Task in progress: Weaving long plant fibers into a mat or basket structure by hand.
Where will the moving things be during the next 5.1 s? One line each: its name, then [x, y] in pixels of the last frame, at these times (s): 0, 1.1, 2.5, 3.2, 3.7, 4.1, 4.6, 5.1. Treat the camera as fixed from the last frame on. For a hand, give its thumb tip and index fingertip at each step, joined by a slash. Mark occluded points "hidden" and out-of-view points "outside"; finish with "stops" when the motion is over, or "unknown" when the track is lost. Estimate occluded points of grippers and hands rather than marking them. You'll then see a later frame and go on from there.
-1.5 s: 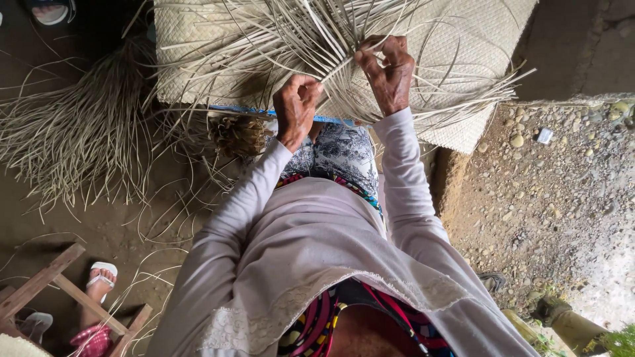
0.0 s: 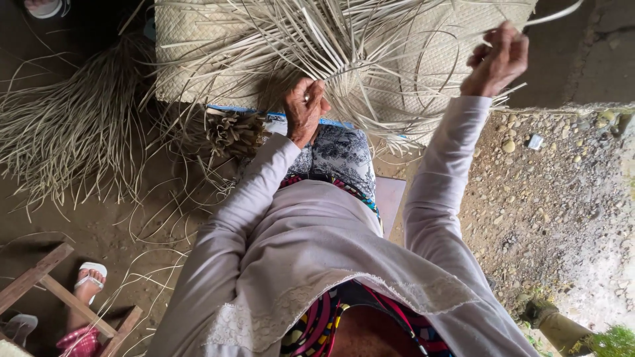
right hand: [501, 26]/[492, 38] [340, 90]/[336, 71] [330, 84]/[334, 85] [335, 98]/[332, 94] [329, 69]/[336, 72] [351, 90]/[335, 81] [327, 78]/[328, 75] [338, 88]/[331, 75]

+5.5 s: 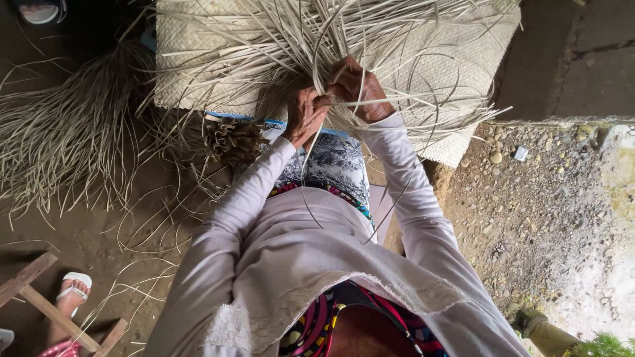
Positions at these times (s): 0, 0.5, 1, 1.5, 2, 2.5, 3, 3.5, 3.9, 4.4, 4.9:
partly woven piece of long pale plant fibers: [327, 77] [330, 78] [330, 77] [331, 79] [336, 78] [341, 80] [350, 77] [343, 83] stops
left hand: [330, 101]/[321, 94] [324, 103]/[329, 91] [325, 98]/[324, 98] [324, 101]/[321, 106] [326, 90]/[319, 94] [325, 78]/[322, 74] [331, 76]/[333, 75] outside [336, 93]/[330, 94] [328, 95]/[326, 95] [333, 94]/[322, 87]
right hand: [323, 88]/[326, 82] [331, 86]/[328, 87] [343, 103]/[330, 95] [338, 93]/[330, 88] [313, 142]/[325, 134] [387, 192]/[394, 190] [338, 130]/[354, 102] [351, 123]/[353, 112] [353, 123]/[353, 118] [347, 94]/[338, 89] [541, 73]/[563, 33]

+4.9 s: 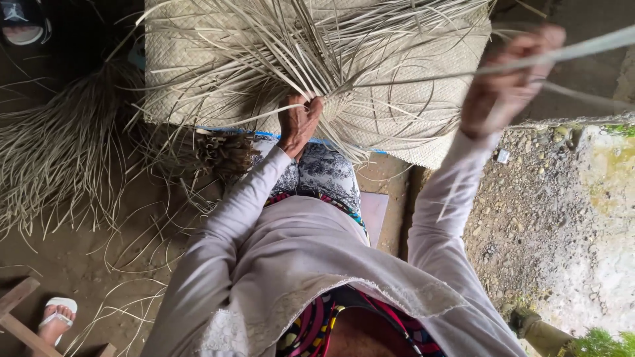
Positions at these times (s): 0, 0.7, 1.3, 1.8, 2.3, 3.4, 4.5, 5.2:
left hand: [319, 104]/[308, 98] [311, 110]/[311, 107] [326, 102]/[321, 102] [323, 105]/[312, 105] [308, 113]/[303, 125] [312, 117]/[305, 119] [315, 117]/[308, 118] [318, 110]/[313, 115]
right hand: [509, 77]/[525, 41] [319, 102]/[321, 96] [380, 107]/[374, 89] [327, 91]/[327, 93] [351, 111]/[333, 102] [326, 112]/[326, 112] [336, 111]/[336, 111] [335, 107]/[334, 111]

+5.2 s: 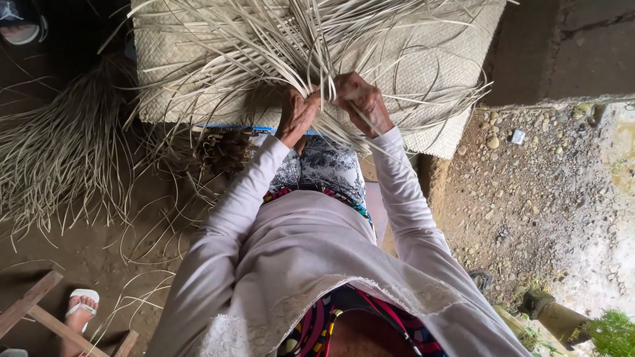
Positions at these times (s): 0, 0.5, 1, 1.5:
left hand: [316, 97]/[311, 103] [325, 103]/[319, 109] [318, 103]/[312, 109] [316, 81]/[302, 88]
right hand: [331, 96]/[331, 100] [339, 76]/[341, 85] [337, 96]/[337, 98] [323, 124]/[321, 82]

